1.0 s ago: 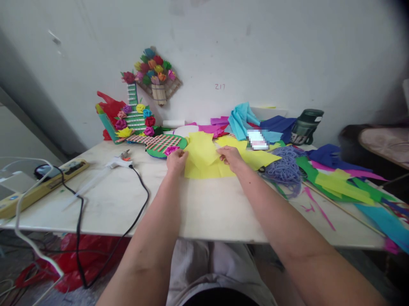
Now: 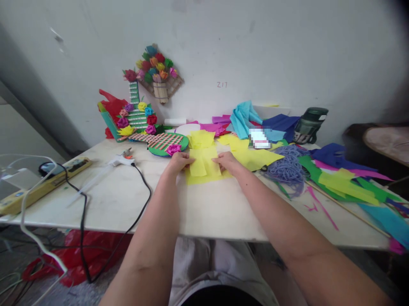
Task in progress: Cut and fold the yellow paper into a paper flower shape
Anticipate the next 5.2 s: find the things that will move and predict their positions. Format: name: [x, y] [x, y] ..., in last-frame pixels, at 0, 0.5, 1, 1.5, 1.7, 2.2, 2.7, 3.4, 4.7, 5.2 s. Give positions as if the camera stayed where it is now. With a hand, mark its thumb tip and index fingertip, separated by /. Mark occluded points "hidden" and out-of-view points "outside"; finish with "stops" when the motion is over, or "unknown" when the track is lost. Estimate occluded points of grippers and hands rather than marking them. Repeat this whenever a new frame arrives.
left hand: [197, 160]/[190, 162] [197, 166]/[187, 166] [196, 168]/[188, 167] [193, 170]/[188, 160] [193, 169]/[189, 157] [192, 170]/[185, 162] [192, 169]/[185, 168] [194, 158]/[188, 150] stops
right hand: [211, 160]/[216, 161] [210, 163]/[216, 164] [210, 165]/[216, 166] [210, 169]/[210, 156] [209, 168]/[211, 160] [210, 167]/[212, 162] [209, 167]/[212, 160] [212, 161]/[215, 156] [207, 170]/[209, 157] unknown

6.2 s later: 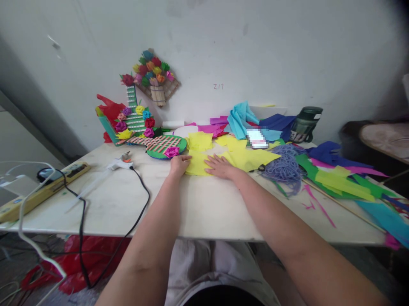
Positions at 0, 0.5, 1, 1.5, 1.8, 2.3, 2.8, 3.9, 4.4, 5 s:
left hand: [189, 162]/[190, 157] [187, 160]/[187, 156] [185, 160]/[186, 156] [186, 160]/[186, 158] [190, 164]/[186, 158] [189, 165]/[187, 158] [189, 165]/[187, 158] [190, 165]/[187, 157] [190, 162]/[187, 153] [199, 158]/[195, 158]

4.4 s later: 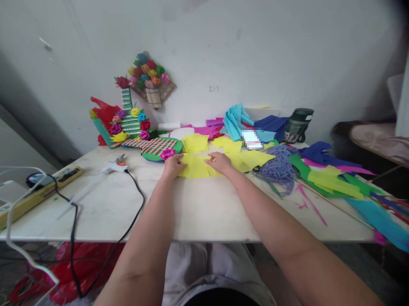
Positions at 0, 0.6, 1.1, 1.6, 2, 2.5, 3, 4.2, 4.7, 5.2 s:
long yellow crepe paper strip: [198, 167] [198, 165] [200, 168] [204, 162] [206, 164] [205, 164] [214, 163] [213, 163] stops
left hand: [186, 164]/[183, 155] [194, 161]/[190, 161] [199, 162]/[192, 164] [197, 160]/[191, 164] [192, 161]/[187, 164] [186, 162]/[185, 163] [187, 162]/[187, 163] [190, 160]/[190, 161] [188, 158]/[188, 160] [186, 157]/[186, 159]
right hand: [206, 160]/[208, 156] [205, 163]/[205, 164] [202, 157]/[205, 163] [211, 151]/[209, 159] [218, 148]/[218, 152] [214, 135]/[212, 137] [236, 142]/[237, 142] [239, 146]/[238, 144] unknown

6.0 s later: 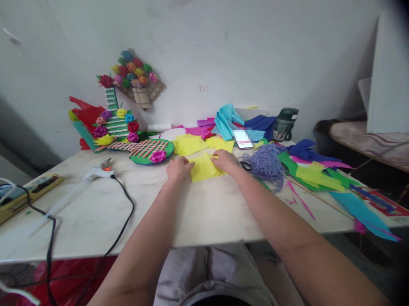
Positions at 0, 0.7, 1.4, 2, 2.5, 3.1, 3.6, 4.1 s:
left hand: [194, 164]/[189, 164] [185, 162]/[183, 163] [194, 159]/[192, 159] [193, 159]/[191, 158] [198, 158]/[193, 159] [198, 167]/[192, 166] [194, 161]/[191, 161] [198, 160]/[197, 159]
right hand: [213, 158]/[213, 156] [215, 157]/[215, 156] [212, 158]/[212, 158] [200, 168]/[199, 158] [220, 153]/[220, 152] [226, 162]/[231, 157] [222, 157]/[223, 157] [208, 159]/[209, 160]

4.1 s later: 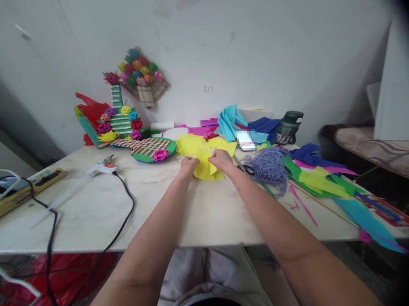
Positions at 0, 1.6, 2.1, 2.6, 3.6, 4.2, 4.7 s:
long yellow crepe paper strip: [206, 166] [206, 165] [201, 164] [199, 165] [210, 171] stops
right hand: [210, 159]/[211, 160] [214, 160]/[215, 157] [200, 162]/[202, 159] [197, 162]/[195, 163] [204, 149]/[203, 146] [206, 148]/[207, 148] [206, 148]/[208, 148]

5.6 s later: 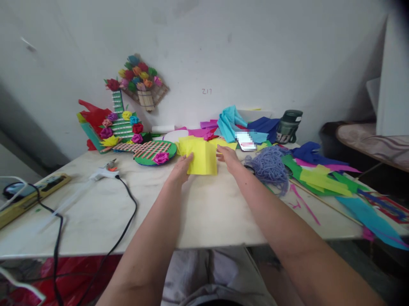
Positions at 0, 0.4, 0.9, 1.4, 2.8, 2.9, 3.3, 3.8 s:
left hand: [195, 153]/[197, 153] [195, 153]/[197, 151] [199, 155]/[201, 153] [200, 155]/[201, 154] [199, 161]/[199, 154] stops
right hand: [218, 145]/[217, 147] [207, 149]/[207, 155] [203, 154]/[202, 157] [205, 154]/[201, 154] [202, 159]/[200, 157] [201, 162]/[200, 157] [204, 146]/[202, 137] [198, 147]/[192, 145]

